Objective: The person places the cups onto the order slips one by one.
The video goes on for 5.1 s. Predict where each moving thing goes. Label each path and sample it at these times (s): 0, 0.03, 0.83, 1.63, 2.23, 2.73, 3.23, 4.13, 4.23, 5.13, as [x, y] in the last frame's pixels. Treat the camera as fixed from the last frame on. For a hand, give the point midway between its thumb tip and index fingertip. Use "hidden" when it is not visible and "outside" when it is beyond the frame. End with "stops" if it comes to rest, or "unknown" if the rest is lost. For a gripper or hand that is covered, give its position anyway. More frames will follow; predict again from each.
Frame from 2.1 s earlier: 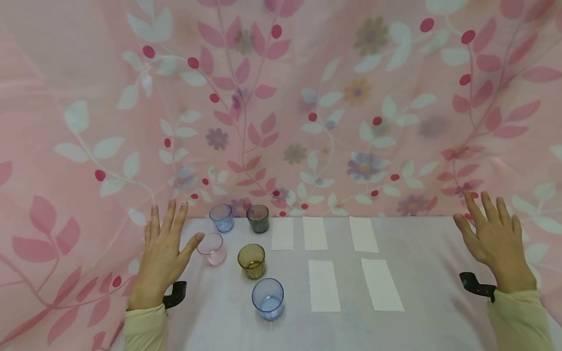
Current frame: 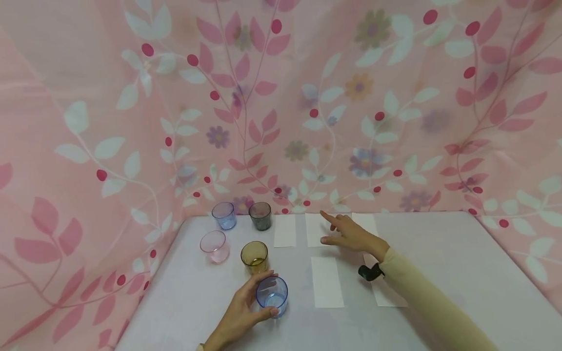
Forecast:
blue transparent cup: [272, 296] [272, 296] [272, 296] [273, 296] [267, 280] [252, 230] [261, 209] [281, 213] [282, 213] [289, 221]
left hand: [273, 292] [273, 293] [272, 294] [272, 294] [266, 278] [251, 228] [260, 204] [282, 209] [283, 210] [289, 216]
right hand: [320, 228] [318, 228] [293, 230] stops

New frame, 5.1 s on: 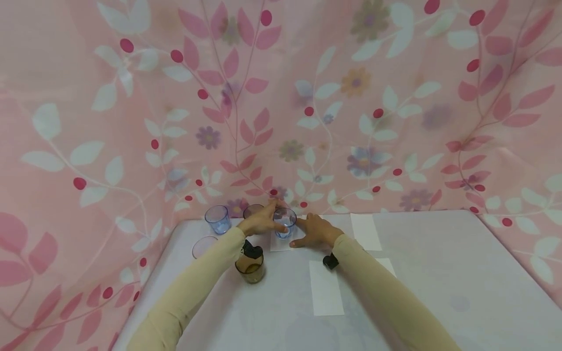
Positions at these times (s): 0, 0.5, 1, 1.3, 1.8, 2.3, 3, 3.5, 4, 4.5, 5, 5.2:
left hand: [285, 219] [282, 218] [282, 217] [280, 212] [258, 217] [250, 256] [253, 261] stops
right hand: [290, 234] [289, 233] [289, 233] [289, 233] [289, 233] [289, 234] [288, 234] [289, 234] [289, 233] [302, 226] [322, 232] [323, 232]

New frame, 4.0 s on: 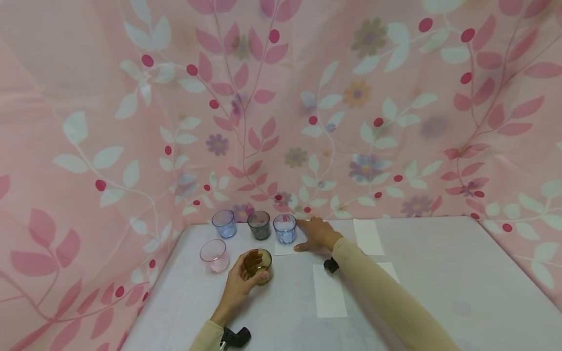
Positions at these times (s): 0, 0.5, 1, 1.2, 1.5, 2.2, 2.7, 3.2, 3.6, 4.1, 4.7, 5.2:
amber transparent cup: [258, 266] [258, 265] [259, 265] [259, 264] [258, 265] [258, 265] [268, 251] [285, 225] [295, 212] [311, 215] [319, 222] [320, 227]
left hand: [260, 264] [259, 264] [260, 264] [260, 264] [260, 264] [258, 264] [267, 248] [286, 222] [297, 209] [314, 211] [322, 216] [322, 222]
right hand: [293, 237] [305, 229] [325, 236] [326, 236] [325, 236] [325, 237] [325, 237] [325, 237] [325, 237] [325, 237] [327, 242] [327, 242]

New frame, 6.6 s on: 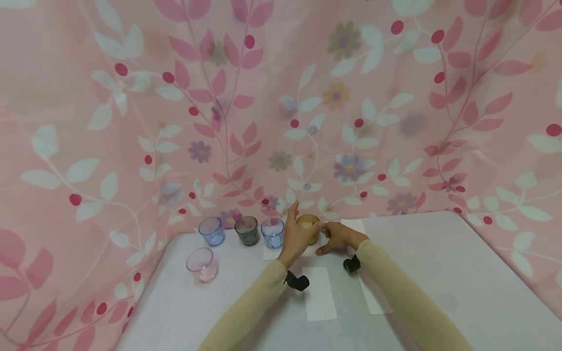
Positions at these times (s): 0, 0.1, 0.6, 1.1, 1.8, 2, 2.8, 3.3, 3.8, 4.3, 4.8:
left hand: [308, 212] [307, 207] [274, 208] [206, 232] [189, 266] [192, 267] [199, 260] stops
right hand: [315, 245] [315, 245] [315, 243] [315, 244] [315, 244] [315, 245] [315, 244] [315, 244] [335, 231] [360, 234] [362, 237]

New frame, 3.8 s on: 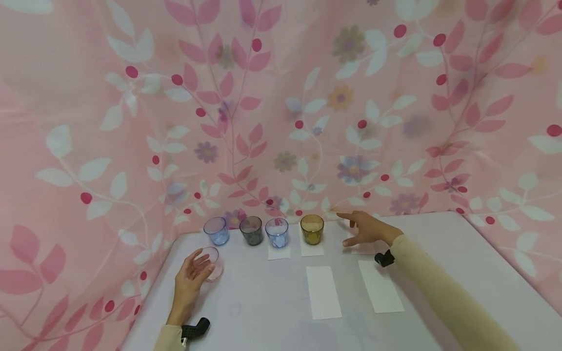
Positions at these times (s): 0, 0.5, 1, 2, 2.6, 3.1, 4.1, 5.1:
pink transparent cup: [208, 263] [209, 263] [208, 264] [209, 264] [225, 245] [271, 219] [337, 209] [358, 228]
left hand: [204, 259] [204, 260] [204, 260] [205, 261] [219, 242] [266, 217] [338, 206] [362, 223]
right hand: [339, 231] [364, 234] stops

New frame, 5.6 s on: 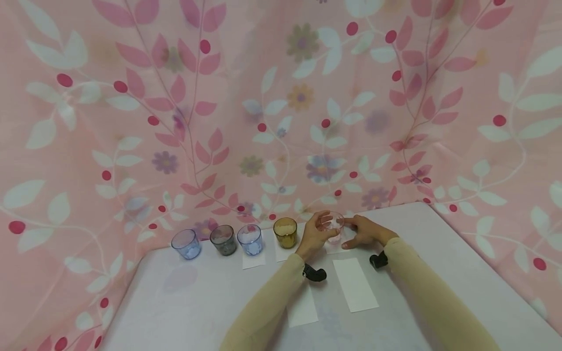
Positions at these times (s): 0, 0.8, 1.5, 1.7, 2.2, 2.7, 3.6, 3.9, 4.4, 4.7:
left hand: [333, 221] [330, 217] [309, 208] [281, 211] [190, 220] [168, 236] [179, 240] stops
right hand: [339, 236] [340, 236] [341, 236] [341, 236] [341, 236] [341, 237] [342, 236] [342, 230] [349, 243] [342, 268]

